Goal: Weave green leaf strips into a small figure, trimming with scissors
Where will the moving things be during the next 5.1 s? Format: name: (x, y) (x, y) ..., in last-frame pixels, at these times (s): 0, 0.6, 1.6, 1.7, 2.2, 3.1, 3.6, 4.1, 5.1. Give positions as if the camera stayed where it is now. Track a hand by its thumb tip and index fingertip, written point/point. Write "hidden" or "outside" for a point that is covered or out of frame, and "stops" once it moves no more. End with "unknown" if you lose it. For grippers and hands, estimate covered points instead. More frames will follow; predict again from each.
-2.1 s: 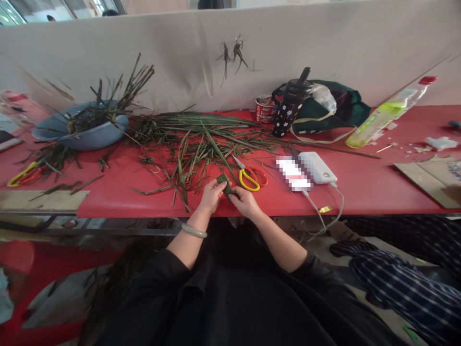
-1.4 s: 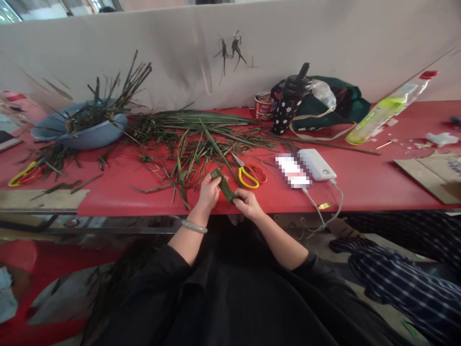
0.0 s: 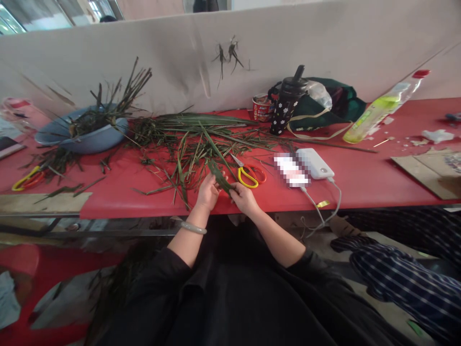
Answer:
green leaf strip being woven: (220, 178) (220, 175) (222, 177) (222, 177) (225, 177) (231, 181) stops
left hand: (216, 176)/(218, 173) (226, 182)/(225, 182) (225, 181)/(223, 181) (225, 181)/(224, 182) (225, 182)/(225, 182) (231, 187)/(232, 186) (231, 187)/(231, 187) (230, 187)/(231, 188) (228, 186)/(229, 183)

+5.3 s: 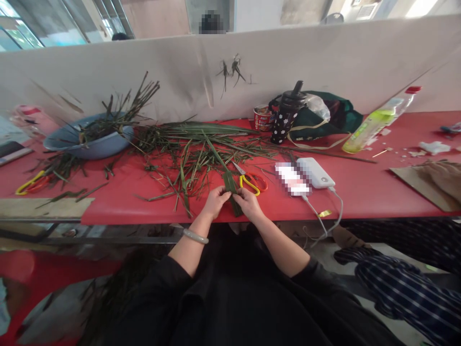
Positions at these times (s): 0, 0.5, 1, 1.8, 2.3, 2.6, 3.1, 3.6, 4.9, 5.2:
left hand: (231, 194)/(233, 191) (232, 194)/(233, 190) (228, 188)/(227, 185) (236, 192)/(235, 192) (235, 195)/(235, 192) (237, 198)/(237, 196) (222, 192)/(222, 191) (231, 198)/(231, 196) (231, 194)/(231, 195) (229, 192)/(230, 192)
right hand: (233, 195)/(236, 198) (234, 195)/(235, 197) (232, 196)/(232, 197) (239, 191)/(239, 194) (237, 191)/(238, 194) (238, 190)/(239, 193) (235, 191)/(234, 185) (233, 196)/(232, 197) stops

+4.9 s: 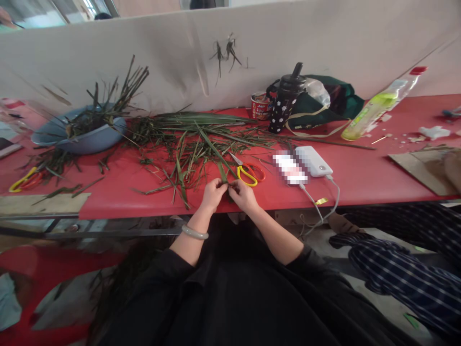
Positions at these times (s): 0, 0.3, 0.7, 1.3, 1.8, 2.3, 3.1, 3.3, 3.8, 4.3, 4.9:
left hand: (228, 185)/(228, 185) (226, 183)/(227, 183) (225, 179)/(223, 179) (226, 181)/(226, 178) (223, 177)/(221, 178) (216, 165)/(213, 165) (232, 181)/(231, 185) (226, 178)/(225, 182) (224, 180)/(222, 183) (216, 177)/(212, 177) (212, 176)/(208, 175)
right hand: (230, 189)/(230, 187) (230, 189)/(229, 188) (231, 189)/(229, 188) (229, 188)/(229, 186) (229, 188)/(229, 188) (230, 186)/(230, 187) (235, 183)/(236, 186) (240, 180)/(241, 183) (233, 183)/(232, 180) (231, 192)/(230, 194) (239, 188)/(238, 191)

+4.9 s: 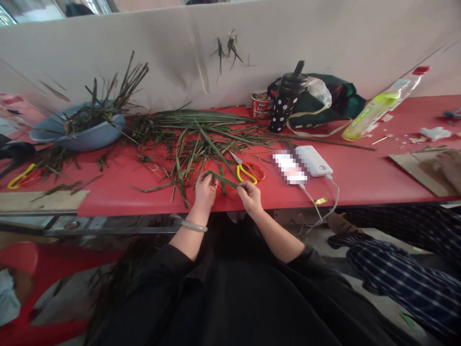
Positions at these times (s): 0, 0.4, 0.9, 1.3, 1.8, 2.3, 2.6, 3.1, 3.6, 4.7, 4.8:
green leaf strip being woven: (225, 180) (230, 172) (248, 176) (248, 176) (244, 181) (240, 196) (243, 181) (248, 175) stops
left hand: (212, 175)/(208, 173) (212, 176)/(208, 175) (233, 187)/(232, 186) (233, 187)/(234, 188) (231, 184)/(232, 185) (227, 181)/(230, 184) (229, 183)/(231, 181) (231, 184)/(233, 180) stops
right hand: (238, 187)/(238, 190) (241, 182)/(246, 170) (236, 182)/(235, 184) (237, 183)/(237, 185) (238, 183)/(235, 182) (233, 186)/(230, 184) (233, 185)/(230, 184) (235, 183)/(233, 184) stops

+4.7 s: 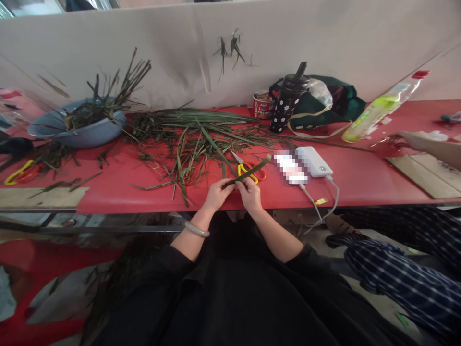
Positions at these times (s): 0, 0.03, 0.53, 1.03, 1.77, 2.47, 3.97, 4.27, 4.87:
green leaf strip being woven: (246, 174) (246, 174) (246, 174) (224, 162) (238, 128) (230, 135) (234, 144) (236, 145) (215, 161)
left hand: (234, 185)/(235, 180) (234, 185)/(235, 180) (235, 188)/(236, 180) (224, 174)/(225, 177) (235, 143)/(235, 147) (226, 148)/(225, 154) (226, 148)/(228, 148) (225, 150)/(227, 150) (223, 148)/(223, 151)
right hand: (238, 182)/(235, 184) (238, 182)/(236, 184) (236, 181)/(234, 183) (233, 175)/(232, 169) unknown

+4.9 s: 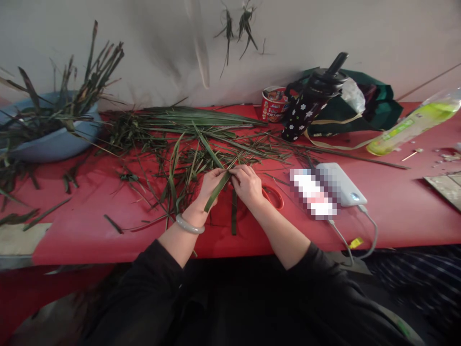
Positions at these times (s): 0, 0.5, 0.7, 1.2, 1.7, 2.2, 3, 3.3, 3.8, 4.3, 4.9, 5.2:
green leaf strip being woven: (219, 188) (240, 175) (241, 167) (241, 159) (241, 158) (235, 156) (185, 140) (224, 153) (244, 169) (237, 170) (242, 171) (245, 171)
left hand: (230, 173)/(230, 174) (234, 174)/(235, 173) (234, 174)/(235, 175) (234, 174)/(233, 177) (233, 176)/(233, 178) (229, 173)/(228, 173) (195, 159)/(195, 161) (220, 166)/(219, 166) (232, 175)/(234, 173) stops
right hand: (234, 175)/(228, 172) (237, 174)/(233, 171) (236, 176)/(234, 174) (234, 178)/(234, 171) (233, 179)/(234, 170) (241, 174)/(242, 165) (301, 152)/(305, 146) (242, 170)/(240, 164) (237, 173)/(234, 175) (240, 171)/(239, 175) (235, 176)/(231, 173) (237, 174)/(235, 171)

